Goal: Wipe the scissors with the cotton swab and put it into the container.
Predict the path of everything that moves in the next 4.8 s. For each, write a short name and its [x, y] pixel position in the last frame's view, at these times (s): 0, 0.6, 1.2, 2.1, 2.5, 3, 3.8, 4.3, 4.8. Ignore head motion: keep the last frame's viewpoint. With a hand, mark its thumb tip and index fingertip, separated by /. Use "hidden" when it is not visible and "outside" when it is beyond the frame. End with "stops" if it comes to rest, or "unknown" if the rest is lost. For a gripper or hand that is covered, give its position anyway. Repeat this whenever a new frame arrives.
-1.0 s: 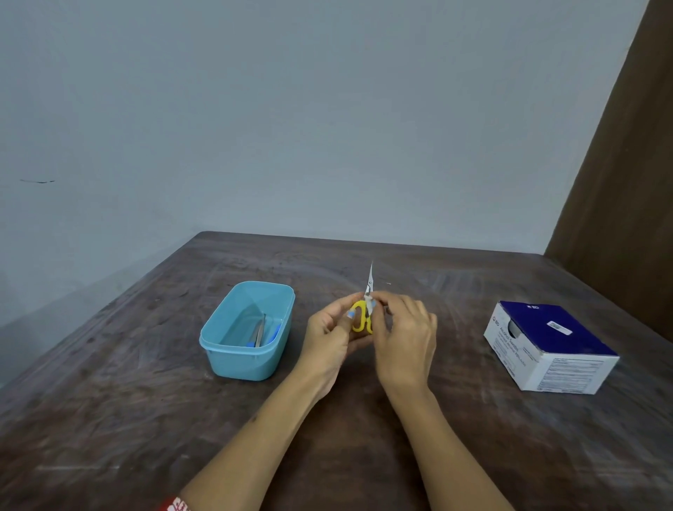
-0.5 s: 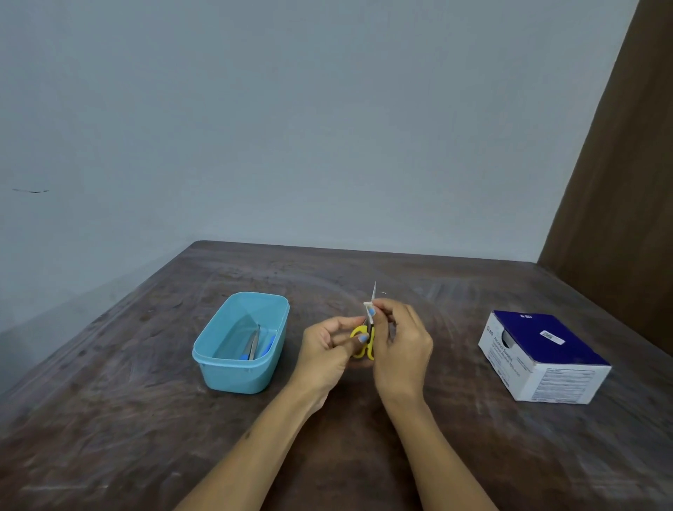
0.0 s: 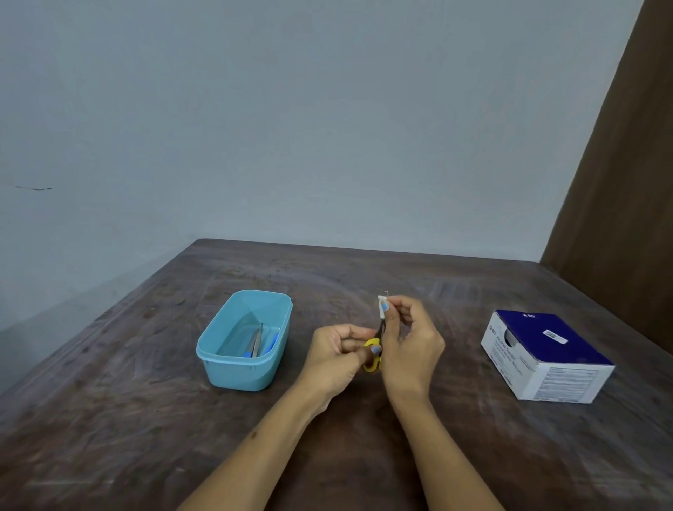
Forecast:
small yellow-handled scissors: [379, 335] [368, 325] [367, 325] [357, 316] [350, 308] [356, 306] [352, 302] [361, 305] [363, 307]
small white cotton swab pad: [383, 306] [368, 307] [368, 308] [365, 314] [364, 321] [364, 315] [370, 315] [359, 318] [362, 314]
left hand: [378, 347]/[381, 333] [368, 338]/[370, 324] [365, 338]/[367, 323] [354, 328]/[359, 314] [346, 320]/[350, 304] [353, 318]/[355, 305] [348, 317]/[348, 295] [353, 321]/[360, 304] [357, 322]/[366, 309]
right hand: [388, 306]/[387, 301] [374, 307]/[375, 303] [372, 307]/[370, 304] [369, 313]/[365, 306] [369, 318]/[366, 312] [371, 317]/[366, 307] [374, 319]/[371, 308] [360, 321]/[360, 315] [364, 319]/[364, 312]

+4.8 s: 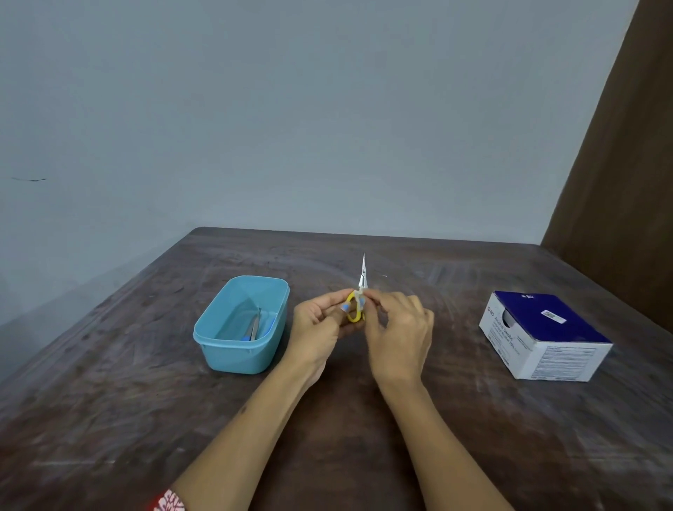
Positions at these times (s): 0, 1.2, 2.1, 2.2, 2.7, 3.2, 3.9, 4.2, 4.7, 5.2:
small yellow-handled scissors: [361, 290] [356, 287] [358, 283] [355, 281] [272, 266] [257, 304] [241, 325] [233, 337] hidden hidden
small white cotton swab pad: [360, 297] [355, 304] [369, 299] [364, 301] [347, 316] [346, 317] [366, 317] [406, 344] hidden hidden
left hand: [355, 305]/[364, 292] [347, 301]/[356, 289] [344, 298]/[354, 283] [342, 296]/[353, 282] [249, 277]/[270, 277] [243, 310]/[237, 308] [254, 290]/[263, 293] [383, 339]/[393, 316] outside outside
right hand: [362, 302]/[362, 296] [355, 305]/[357, 309] [374, 304]/[371, 295] [369, 306]/[367, 296] [352, 314]/[350, 311] [350, 314]/[349, 312] [375, 319]/[372, 315] [411, 349]/[413, 334] outside outside

